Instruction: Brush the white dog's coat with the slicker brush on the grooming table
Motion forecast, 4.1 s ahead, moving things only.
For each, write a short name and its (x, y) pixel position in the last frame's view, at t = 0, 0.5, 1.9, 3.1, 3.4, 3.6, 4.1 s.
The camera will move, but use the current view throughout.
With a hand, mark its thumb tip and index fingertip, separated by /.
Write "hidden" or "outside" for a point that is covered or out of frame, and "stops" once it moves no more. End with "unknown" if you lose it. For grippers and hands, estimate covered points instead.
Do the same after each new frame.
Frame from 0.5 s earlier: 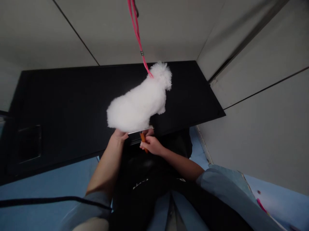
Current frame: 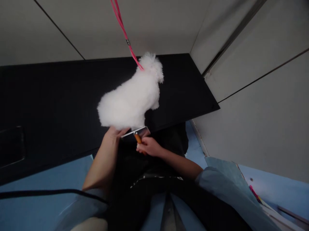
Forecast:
slicker brush with wooden handle: (137, 135) (144, 141) (150, 113) (152, 124) (158, 117) (155, 122) (154, 127)
right hand: (137, 146)/(140, 147) (145, 147)/(147, 146) (150, 123)/(148, 121) (156, 121)/(156, 116) (159, 117)/(159, 114) (160, 118)/(161, 115) (159, 120)/(158, 117)

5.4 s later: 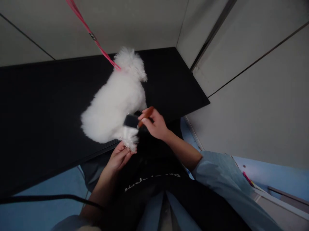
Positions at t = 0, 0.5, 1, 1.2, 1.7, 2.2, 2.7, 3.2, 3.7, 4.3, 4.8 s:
slicker brush with wooden handle: (137, 121) (131, 123) (128, 125) (128, 132) (128, 127) (130, 131) (134, 123) (133, 121) (132, 123) (126, 133) (126, 132)
left hand: (131, 148)/(130, 143) (136, 147)/(132, 147) (133, 147)/(131, 147) (131, 148)/(131, 148) (128, 152)/(132, 152) (124, 155)/(127, 157) (126, 155)/(128, 158) (125, 155)/(124, 158) (121, 157)/(121, 160) (120, 158)/(121, 161) (118, 158)/(118, 161)
right hand: (140, 122)/(138, 120) (132, 129)/(132, 127) (128, 132)/(128, 129) (128, 130)/(128, 127) (130, 128)/(130, 126) (134, 130)/(133, 127) (136, 125)/(136, 124) (136, 124)/(136, 122) (135, 125)/(135, 122) stops

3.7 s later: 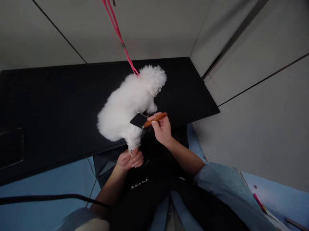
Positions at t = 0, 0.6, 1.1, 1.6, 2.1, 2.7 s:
slicker brush with wooden handle: (145, 122) (139, 131) (139, 130) (137, 135) (135, 134) (139, 124)
left hand: (132, 153)/(130, 157) (130, 154)/(129, 157) (127, 154)/(126, 157) (128, 153)/(126, 157) (123, 157)/(123, 159) (122, 155)/(123, 157)

